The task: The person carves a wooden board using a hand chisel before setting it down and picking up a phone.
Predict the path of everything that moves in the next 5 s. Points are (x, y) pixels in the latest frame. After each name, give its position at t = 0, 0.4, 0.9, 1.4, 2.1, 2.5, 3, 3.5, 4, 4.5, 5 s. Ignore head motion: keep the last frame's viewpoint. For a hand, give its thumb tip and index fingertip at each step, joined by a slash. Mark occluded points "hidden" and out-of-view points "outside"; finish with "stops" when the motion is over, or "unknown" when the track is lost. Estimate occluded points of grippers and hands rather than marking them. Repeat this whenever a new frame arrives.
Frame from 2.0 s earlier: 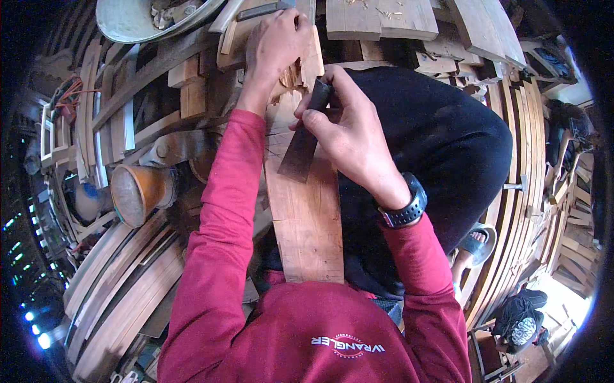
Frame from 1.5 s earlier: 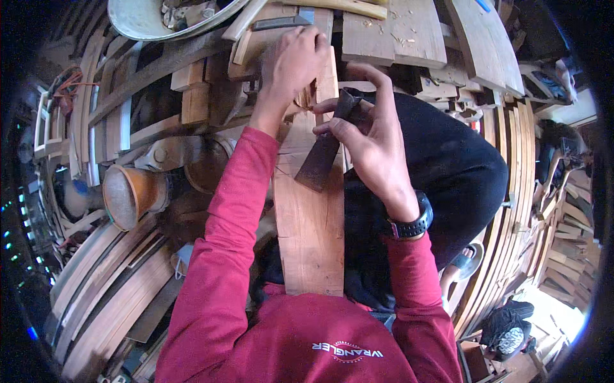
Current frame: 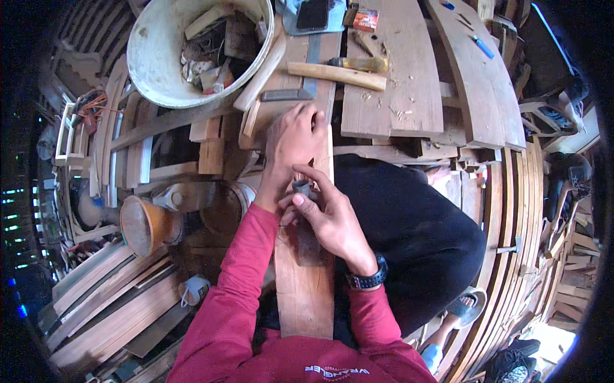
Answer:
dark metal hand chisel: (307, 222) (300, 231) (296, 241) (295, 226) (289, 237) (295, 229) (289, 230) (285, 243) (293, 225) (293, 240) (296, 240)
left hand: (320, 111)/(311, 108) (318, 108)/(311, 107) (319, 107)/(311, 107) (321, 104)/(314, 101) (282, 122)/(285, 120) (281, 126)/(284, 122) (281, 127)/(284, 123) (279, 125)/(283, 122) (278, 124)/(284, 121) (259, 201)/(261, 201) (277, 214)/(277, 215)
right hand: (293, 196)/(290, 179) (287, 202)/(284, 189) (287, 212)/(289, 210) (288, 207)/(290, 194) (284, 224)/(282, 200) (287, 216)/(289, 202) (283, 216)/(284, 200) (280, 226)/(279, 216) (292, 213)/(287, 192) (286, 224)/(286, 217) (290, 220)/(289, 215)

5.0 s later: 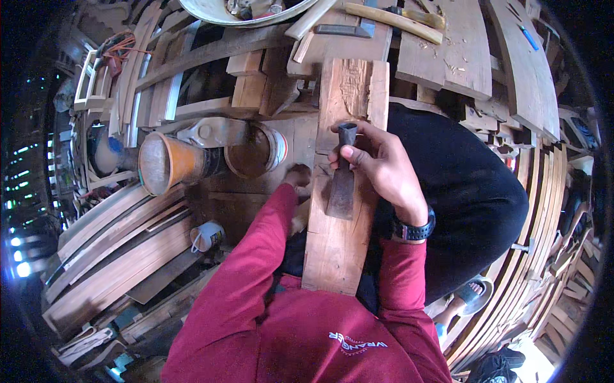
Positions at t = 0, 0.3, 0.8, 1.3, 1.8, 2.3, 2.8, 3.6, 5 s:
dark metal hand chisel: (343, 171) (346, 171) (333, 173) (346, 169) (344, 174) (356, 183) (360, 182) (349, 174) (349, 174)
left hand: (308, 161)/(307, 163) (348, 160)/(362, 166) (300, 129)/(316, 127) (339, 187)/(353, 184) (338, 159)/(358, 155) (339, 153)/(363, 152) (277, 126)/(288, 114) (244, 97)/(250, 93) (255, 108)/(255, 108)
right hand: (341, 148)/(340, 144) (345, 147)/(339, 129) (354, 150)/(350, 132) (346, 145)/(346, 115) (342, 150)/(342, 124) (364, 149)/(374, 137) (371, 139)/(375, 128) (200, 307)/(191, 280) (185, 254)/(166, 231)

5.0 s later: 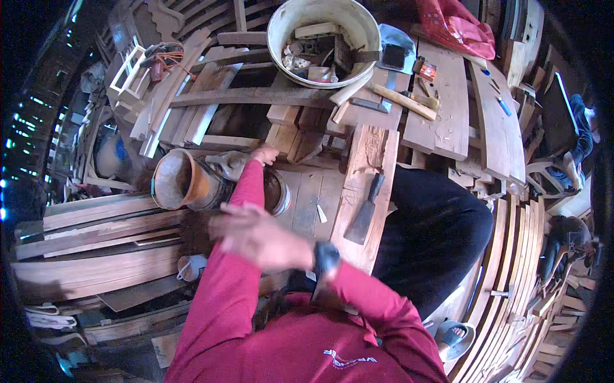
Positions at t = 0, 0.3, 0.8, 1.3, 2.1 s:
black smartphone: (393, 56) (393, 56) (393, 56) (405, 62) (403, 64)
left hand: (287, 158)/(286, 159) (297, 132)/(296, 140) (378, 114)/(374, 114) (411, 73)/(397, 62) (410, 79)/(387, 52)
right hand: (238, 238)/(224, 215) (295, 186)/(302, 181) (434, 156)/(424, 172) (423, 162)/(418, 173) (420, 165)/(419, 171)

